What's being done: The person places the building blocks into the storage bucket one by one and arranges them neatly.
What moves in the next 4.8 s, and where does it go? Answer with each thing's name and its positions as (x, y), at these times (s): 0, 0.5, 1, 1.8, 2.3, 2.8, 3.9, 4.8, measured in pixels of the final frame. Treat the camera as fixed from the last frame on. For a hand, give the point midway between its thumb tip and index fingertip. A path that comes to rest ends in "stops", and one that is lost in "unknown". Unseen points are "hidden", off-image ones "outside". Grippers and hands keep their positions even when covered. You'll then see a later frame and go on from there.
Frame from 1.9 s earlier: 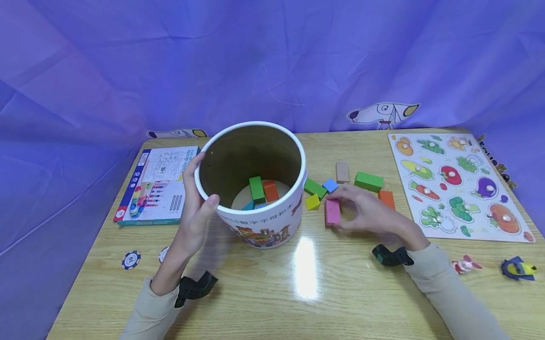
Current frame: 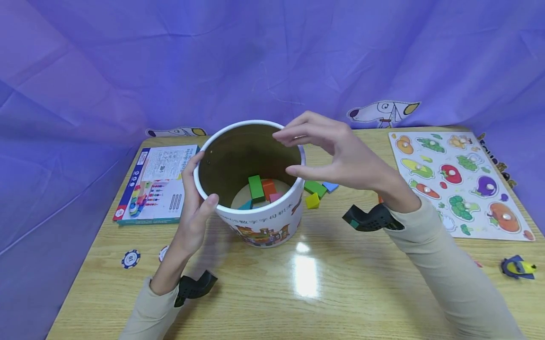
green rectangular block: (368, 179) (368, 179) (369, 181) (368, 180) (367, 144) (298, 138) (282, 188) (282, 188)
right hand: (283, 157) (355, 155) (363, 175) (364, 177) (361, 144) (293, 140) (259, 165) (370, 186)

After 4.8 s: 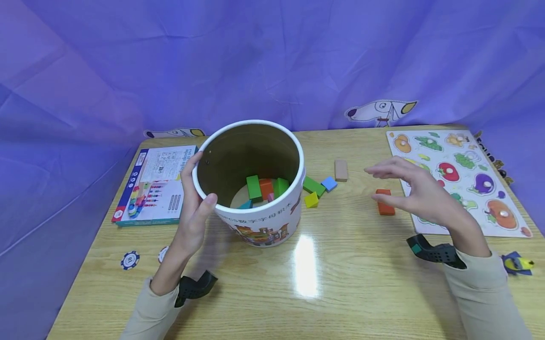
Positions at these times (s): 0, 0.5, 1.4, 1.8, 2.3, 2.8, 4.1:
orange rectangular block: (385, 202) (385, 202) (363, 187) (325, 146) (260, 161) (264, 160) (260, 203)
right hand: (368, 185) (378, 204) (356, 187) (319, 151) (253, 164) (256, 162) (338, 166)

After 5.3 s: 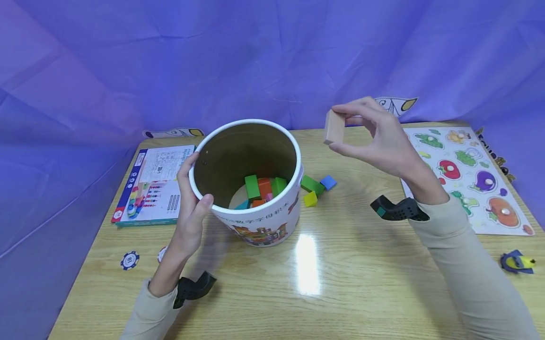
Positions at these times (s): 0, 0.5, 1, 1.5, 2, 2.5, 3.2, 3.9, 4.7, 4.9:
plain wooden block: (335, 127) (276, 139) (260, 154) (257, 202) stops
small blue block: (328, 182) (328, 182) (328, 182) (328, 182) (328, 182) (327, 183) (337, 167) (258, 153) hidden hidden
right hand: (330, 131) (272, 141) (256, 155) (297, 141) (324, 171) (326, 183) (333, 167) (259, 156) (291, 146) (314, 138)

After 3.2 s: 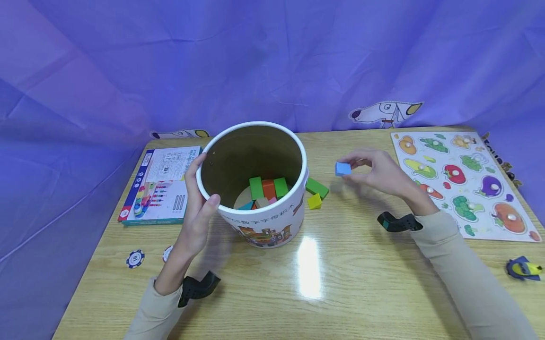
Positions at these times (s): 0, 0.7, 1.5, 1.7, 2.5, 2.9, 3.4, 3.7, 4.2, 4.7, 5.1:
small blue block: (342, 169) (266, 154) hidden hidden hidden hidden hidden hidden hidden hidden hidden
green rectangular block: (317, 188) (317, 188) (317, 188) (317, 188) (317, 186) (317, 186) (333, 183) (335, 184) (338, 172) (296, 134) (271, 159)
right hand: (338, 170) (266, 158) (298, 148) (319, 141) (315, 188) (317, 188) (334, 183) (335, 185) (335, 172) (296, 138) (262, 158)

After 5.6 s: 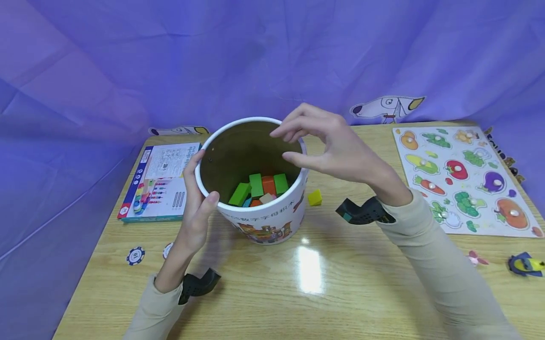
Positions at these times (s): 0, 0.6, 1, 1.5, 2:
small yellow block: (314, 197) (314, 197) (315, 198) (330, 186) (317, 128)
right hand: (280, 147) (316, 183) (313, 200) (328, 187) (314, 136)

